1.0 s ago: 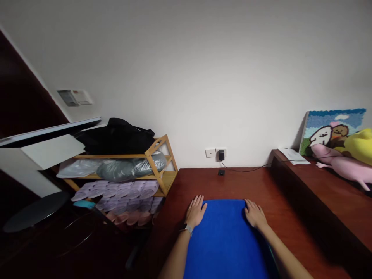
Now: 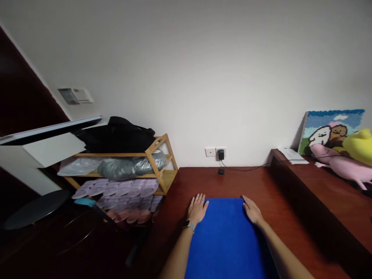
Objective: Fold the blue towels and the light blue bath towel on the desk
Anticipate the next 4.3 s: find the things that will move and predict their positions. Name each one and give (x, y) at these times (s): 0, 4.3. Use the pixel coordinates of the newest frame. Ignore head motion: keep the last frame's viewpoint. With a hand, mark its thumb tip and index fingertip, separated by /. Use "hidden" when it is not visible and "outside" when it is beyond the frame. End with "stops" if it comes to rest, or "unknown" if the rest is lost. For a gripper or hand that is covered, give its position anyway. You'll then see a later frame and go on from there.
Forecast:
bright blue towels: (226, 238) outside
left hand: (208, 200)/(205, 194) outside
right hand: (244, 203)/(243, 196) outside

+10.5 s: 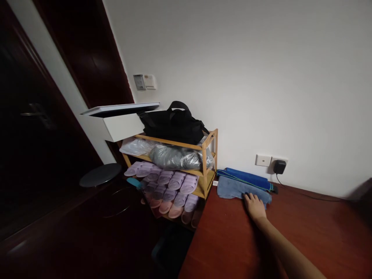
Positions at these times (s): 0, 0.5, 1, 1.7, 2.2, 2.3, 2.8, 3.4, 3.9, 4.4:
light blue bath towel: (241, 191) (267, 265) outside outside outside outside outside outside (349, 225) (296, 265)
right hand: (248, 200)/(243, 195) outside outside outside/(287, 274) outside/(360, 267) outside unknown

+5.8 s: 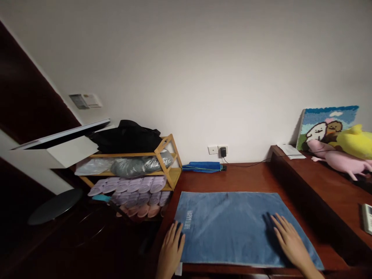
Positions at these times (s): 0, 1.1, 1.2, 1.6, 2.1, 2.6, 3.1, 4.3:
left hand: (182, 237)/(183, 223) (190, 202)/(190, 194) (190, 202)/(189, 193) stops
right hand: (273, 231)/(270, 218) (264, 201)/(264, 192) (263, 201)/(263, 192) (272, 202)/(271, 194) (238, 199)/(238, 190) (261, 202)/(260, 193) (273, 202)/(274, 193) (275, 204)/(274, 195)

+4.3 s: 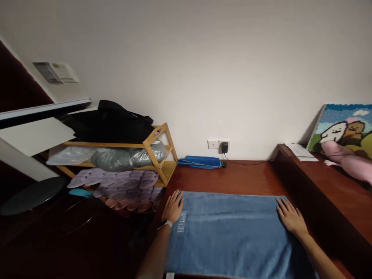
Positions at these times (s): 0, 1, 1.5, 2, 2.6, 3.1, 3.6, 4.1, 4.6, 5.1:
left hand: (182, 200)/(183, 191) (182, 200)/(183, 192) (182, 200)/(183, 192) (183, 199)/(183, 191) (185, 234)/(185, 219) (183, 231)/(185, 218) (182, 230)/(185, 218) (182, 230)/(185, 218) (216, 230)/(215, 219) unknown
right hand: (278, 209)/(277, 199) (275, 206)/(276, 196) (245, 211)/(244, 200) (281, 209)/(280, 199) (240, 226)/(238, 209) (284, 241)/(281, 224) (293, 240)/(288, 225) (291, 204)/(285, 198) (286, 201)/(278, 193) (287, 203)/(281, 198)

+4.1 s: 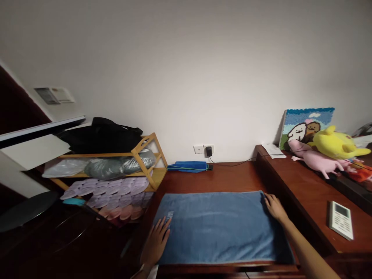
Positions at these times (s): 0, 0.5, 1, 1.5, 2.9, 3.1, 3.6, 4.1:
light blue bath towel: (216, 226) (216, 226) (216, 226) (211, 225) (183, 230) (178, 233) (159, 246) (184, 268)
left hand: (168, 230)/(171, 219) (197, 227)/(198, 218) unknown
right hand: (265, 199)/(262, 195) (262, 197)/(257, 191) (263, 198)/(259, 195) (249, 192)/(249, 190) (161, 202)/(160, 202) (157, 200)/(161, 200) (177, 196)/(184, 192) (229, 212)/(231, 204)

